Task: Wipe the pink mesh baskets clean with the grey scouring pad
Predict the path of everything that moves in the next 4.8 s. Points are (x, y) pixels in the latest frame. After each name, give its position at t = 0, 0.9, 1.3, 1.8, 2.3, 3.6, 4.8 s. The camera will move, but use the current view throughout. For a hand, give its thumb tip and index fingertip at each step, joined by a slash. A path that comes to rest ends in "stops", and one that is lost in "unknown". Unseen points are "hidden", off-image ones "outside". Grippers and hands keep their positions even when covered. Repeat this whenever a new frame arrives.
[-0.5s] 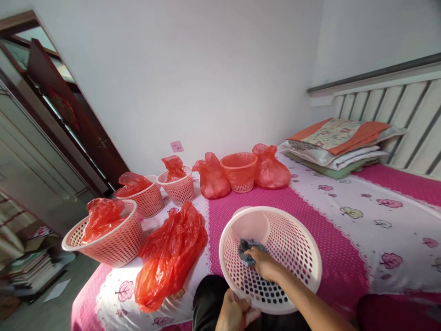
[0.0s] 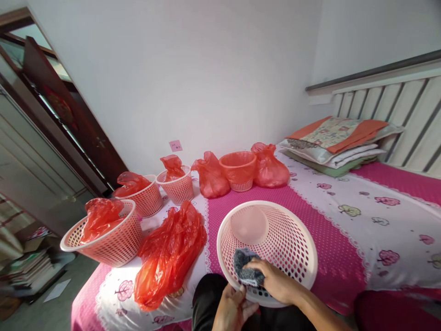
pink mesh basket: (265, 251) (265, 242) (264, 244) (276, 252) (275, 254) (275, 255) (275, 249)
grey scouring pad: (247, 268) (270, 282) (265, 282) (265, 225) hidden hidden (272, 278)
left hand: (246, 282)/(248, 281) (235, 261)/(240, 268) (256, 282)/(256, 289) (254, 281)/(257, 287) (252, 282)/(253, 284) (246, 277)/(247, 283) (254, 280)/(258, 289)
right hand: (262, 283)/(242, 270) (285, 297)/(263, 287) (281, 301)/(256, 287) (270, 237)/(261, 225) unknown

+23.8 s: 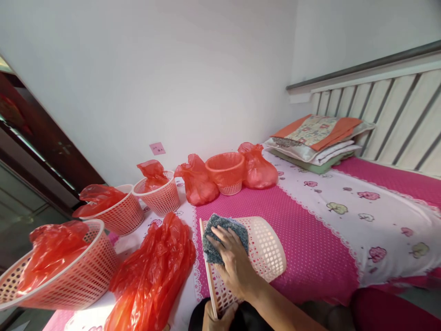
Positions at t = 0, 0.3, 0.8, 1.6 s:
grey scouring pad: (225, 238) (227, 248) (234, 254) (271, 241)
left hand: (240, 300)/(240, 298) (240, 299)/(238, 294) (237, 296)/(235, 281) (240, 302)/(243, 300)
right hand: (221, 260)/(206, 237) (226, 276)/(207, 247) (240, 282)/(219, 253) (267, 255)/(264, 233)

